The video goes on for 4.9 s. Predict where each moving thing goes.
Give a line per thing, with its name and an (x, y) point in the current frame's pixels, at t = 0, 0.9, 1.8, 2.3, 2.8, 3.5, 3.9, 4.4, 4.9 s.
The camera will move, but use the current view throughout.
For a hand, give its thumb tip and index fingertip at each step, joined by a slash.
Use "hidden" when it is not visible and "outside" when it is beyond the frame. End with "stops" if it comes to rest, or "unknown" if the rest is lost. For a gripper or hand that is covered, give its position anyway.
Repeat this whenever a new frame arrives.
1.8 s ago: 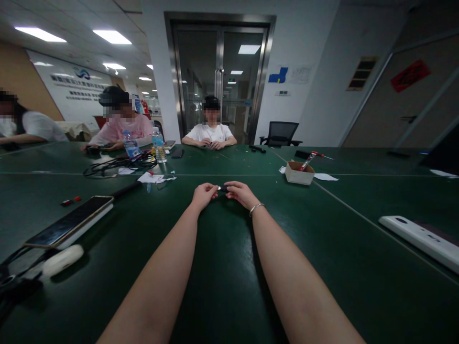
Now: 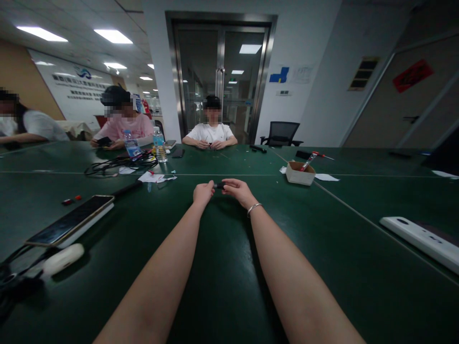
left hand: (212, 182)/(214, 192) (217, 183)/(216, 193) (218, 184)/(219, 190) (217, 185)/(219, 183) (217, 186)/(219, 185) stops

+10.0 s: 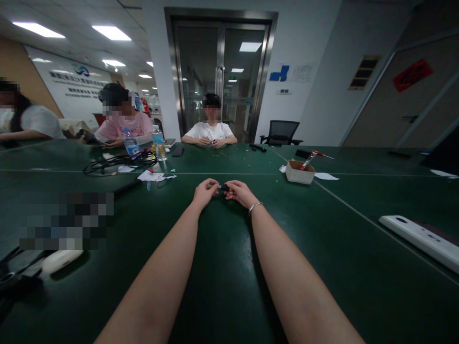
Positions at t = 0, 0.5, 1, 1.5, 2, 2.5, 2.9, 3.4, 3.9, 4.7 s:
left hand: (219, 185)/(218, 184) (218, 186)/(218, 184) (213, 183)/(215, 184) (218, 186)/(218, 187) (218, 183)/(216, 193) (222, 190)/(220, 185) stops

